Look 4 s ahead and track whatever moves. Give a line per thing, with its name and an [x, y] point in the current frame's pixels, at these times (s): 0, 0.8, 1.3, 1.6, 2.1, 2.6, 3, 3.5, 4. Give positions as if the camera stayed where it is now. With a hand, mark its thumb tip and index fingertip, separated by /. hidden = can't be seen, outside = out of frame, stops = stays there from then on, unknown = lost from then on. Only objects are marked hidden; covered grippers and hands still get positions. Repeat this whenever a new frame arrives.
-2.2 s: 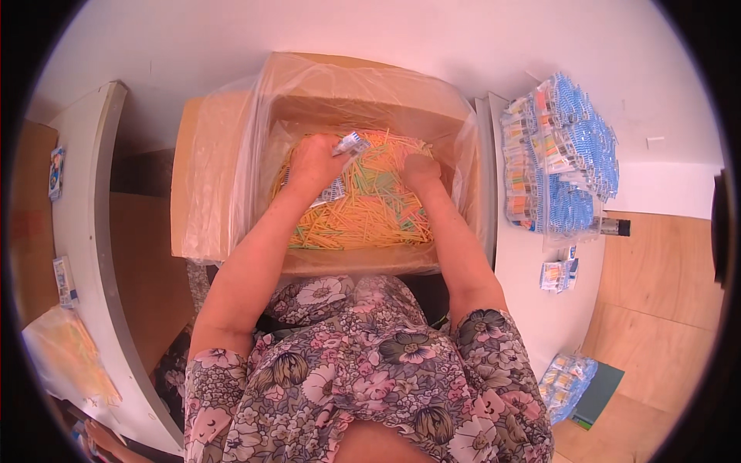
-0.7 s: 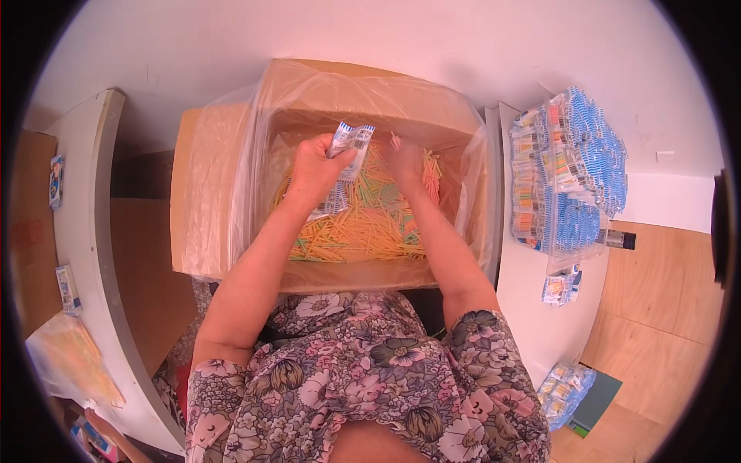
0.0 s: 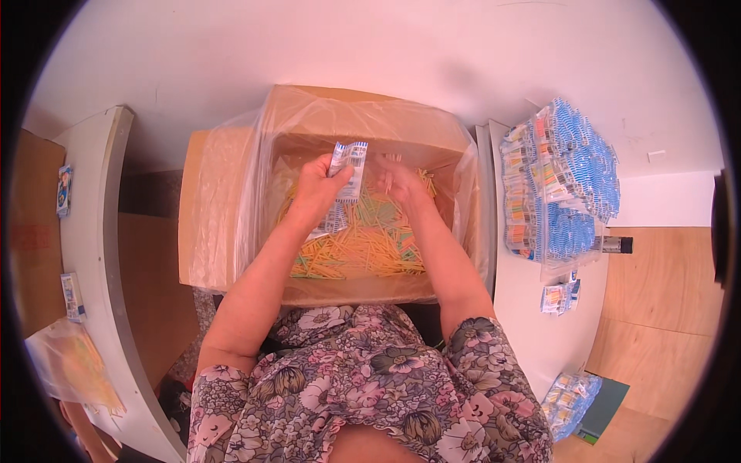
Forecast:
small blue-edged plastic packet: [363, 195] [382, 228] [384, 244] [387, 224] [383, 213] [385, 234] [383, 214] [390, 207] [393, 211]
bunch of mostly pink sticks: [390, 169] [402, 205] [411, 207] hidden hidden hidden [409, 253] [440, 242] [440, 239]
right hand: [375, 152]/[374, 161] [407, 175]/[380, 182] [385, 203]/[377, 189] [397, 209]/[391, 176] [371, 226]/[384, 166] [379, 204]/[389, 204] [404, 236]/[409, 237] [433, 215]/[439, 228] [431, 206]/[443, 221]

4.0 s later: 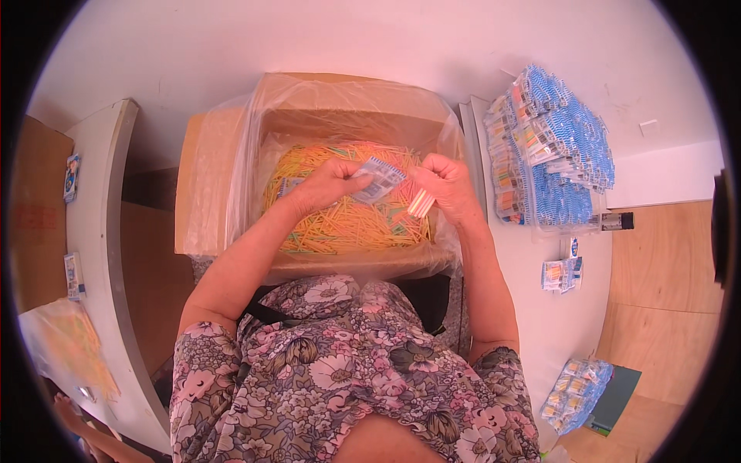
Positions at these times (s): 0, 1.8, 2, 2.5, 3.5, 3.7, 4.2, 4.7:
small blue-edged plastic packet: [377, 181] [372, 188] [373, 183] [379, 195] [555, 260] [556, 276] stops
small blue-edged plastic packet: [306, 192] [306, 192] [306, 192] [306, 192] [306, 192] [306, 192] [306, 192] [318, 177]
bunch of mostly pink sticks: [423, 201] [406, 229] [417, 224] [402, 187] [549, 260] hidden hidden hidden
left hand: [373, 182]/[380, 181] [367, 185]/[372, 188] [363, 185]/[366, 183] [369, 198]/[374, 194] [292, 192]/[293, 172] [297, 196]/[301, 176] [296, 191]/[296, 179] [307, 172]/[310, 163]
right hand: [411, 169]/[424, 184] [392, 203]/[404, 214] [405, 192]/[409, 202] [401, 157]/[408, 173] [559, 261]/[563, 255] [559, 276]/[571, 274] [552, 259]/[564, 253] [369, 200]/[374, 196]

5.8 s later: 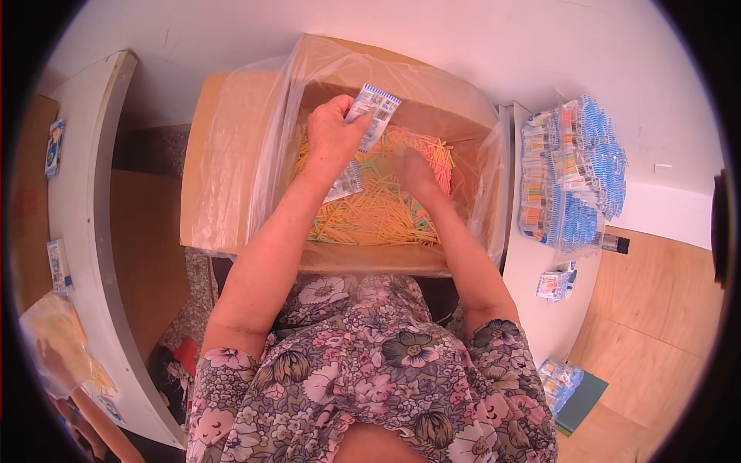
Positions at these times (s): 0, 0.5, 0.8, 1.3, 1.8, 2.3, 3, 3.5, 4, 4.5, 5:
small blue-edged plastic packet: [372, 116] [373, 116] [372, 116] [380, 128] [422, 198] [409, 212] [413, 190] [414, 202] [410, 226] [420, 201] [421, 196]
bunch of multicolored sticks: hidden hidden [414, 139] [421, 149] [432, 158] [429, 169] [437, 227] [470, 204] [433, 200] [456, 208] [446, 194]
left hand: [366, 118]/[362, 115] [369, 119]/[365, 116] [368, 119]/[366, 116] [378, 131]/[377, 128] [414, 199]/[419, 193] [411, 202]/[417, 196] [410, 183]/[411, 181] [402, 200]/[405, 194] [402, 220]/[406, 215] [406, 199]/[410, 193] [409, 193]/[417, 187]
right hand: [395, 160]/[402, 161] [384, 145]/[393, 132] [407, 143]/[407, 142] [417, 123]/[410, 132] [425, 150]/[403, 137] [416, 161]/[421, 163] [432, 210]/[438, 218] [462, 177]/[463, 190] [429, 180]/[438, 190] [455, 178]/[454, 191] [435, 175]/[444, 176]

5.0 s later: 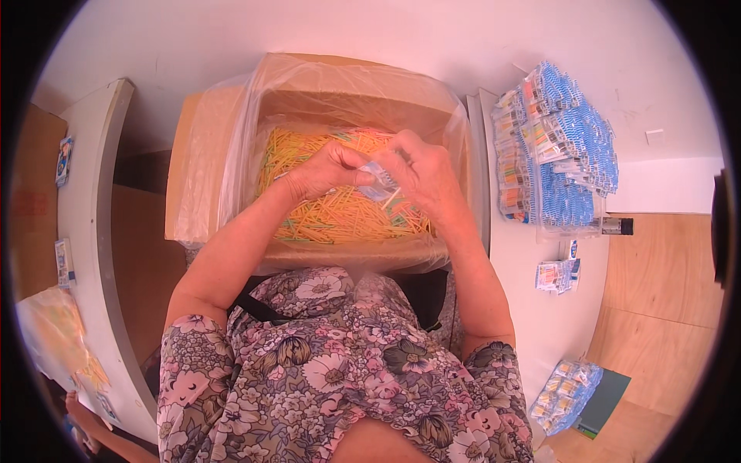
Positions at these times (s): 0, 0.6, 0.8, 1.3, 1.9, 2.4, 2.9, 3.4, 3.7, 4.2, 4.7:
small blue-edged plastic packet: [377, 182] [374, 152] [375, 150] [375, 152] [374, 158] [380, 157] [377, 157] [375, 163] [374, 159] [364, 168] [359, 182]
bunch of multicolored sticks: [398, 174] [382, 136] [375, 138] [378, 145] hidden hidden hidden hidden hidden hidden hidden
small bunch of yellow sticks: hidden hidden hidden hidden [439, 142] [414, 130] [394, 139] hidden hidden hidden hidden
left hand: [369, 182]/[378, 176] [361, 153]/[371, 145] [360, 151]/[370, 140] [363, 152]/[373, 142] [364, 159]/[373, 153] [367, 159]/[376, 151] [367, 160]/[376, 151] [367, 163]/[375, 157] [366, 164]/[374, 153] [359, 186]/[366, 177] [347, 199]/[352, 190]
right hand: [383, 156]/[395, 157] [382, 196]/[386, 193] [365, 213]/[370, 205] [372, 215]/[379, 209] [416, 155]/[417, 153] [395, 144]/[399, 141] [397, 153]/[399, 144] [388, 138]/[387, 122] [383, 158]/[396, 122] [377, 181]/[392, 142] [386, 203]/[390, 184]

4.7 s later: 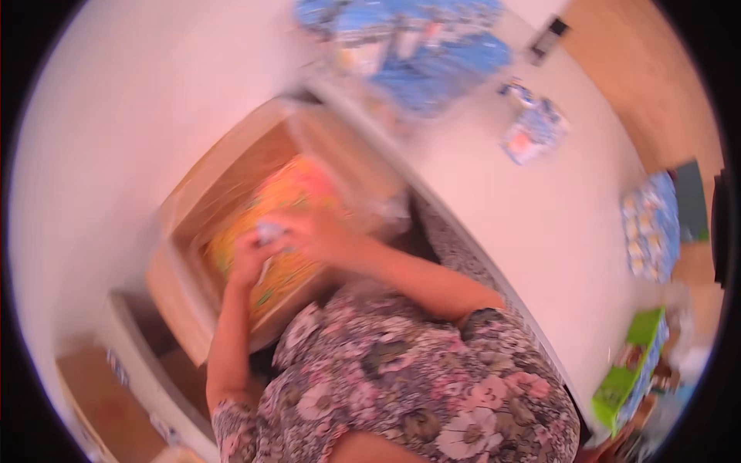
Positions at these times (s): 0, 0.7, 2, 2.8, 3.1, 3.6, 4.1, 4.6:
small blue-edged plastic packet: [271, 231] [535, 136] stops
small blue-edged plastic packet: [263, 258] [263, 258] [263, 209] [257, 191] [295, 222] [306, 224] [304, 224] [311, 230]
bunch of green and yellow sticks: hidden hidden hidden hidden [317, 184] [270, 203] [272, 201] [280, 205]
left hand: [283, 246]/[282, 236] [262, 263]/[251, 250] [256, 217]/[261, 213] [249, 204]/[253, 205] [281, 228]/[285, 223] [287, 229]/[289, 224] [284, 225]/[285, 221] [291, 230]/[292, 226]
right hand: [284, 235]/[273, 221] [547, 133]/[556, 119] [267, 208]/[262, 198] [339, 200]/[337, 198] [318, 195]/[320, 192] [272, 208]/[273, 203] [285, 187]/[290, 191] [280, 194]/[291, 194]

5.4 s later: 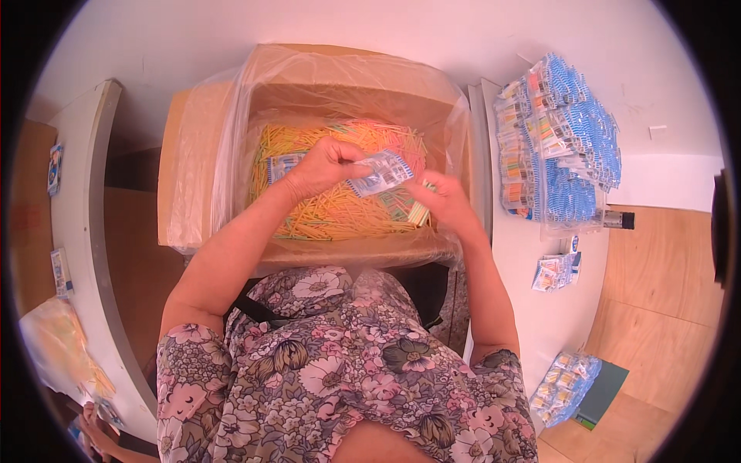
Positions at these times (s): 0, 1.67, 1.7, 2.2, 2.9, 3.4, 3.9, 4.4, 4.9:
small blue-edged plastic packet: [380, 172] [379, 182] [379, 182] [382, 178] [384, 175] [554, 268] stops
bunch of green and yellow sticks: [421, 210] [411, 177] [411, 178] [401, 166] [511, 243] [545, 271] hidden hidden hidden
left hand: [369, 170]/[374, 173] [369, 187]/[373, 183] [369, 188]/[373, 184] [371, 182]/[377, 180] [365, 177]/[370, 177] [280, 168]/[278, 151] [291, 181]/[282, 152] [312, 168]/[305, 148] [326, 172]/[315, 153]
right hand: [408, 192]/[411, 197] [410, 149]/[412, 164] [410, 148]/[413, 163] [394, 149]/[403, 154] [384, 190]/[402, 154] [554, 274]/[567, 270] [484, 224]/[484, 216] [394, 159]/[404, 159] [405, 162]/[412, 165]

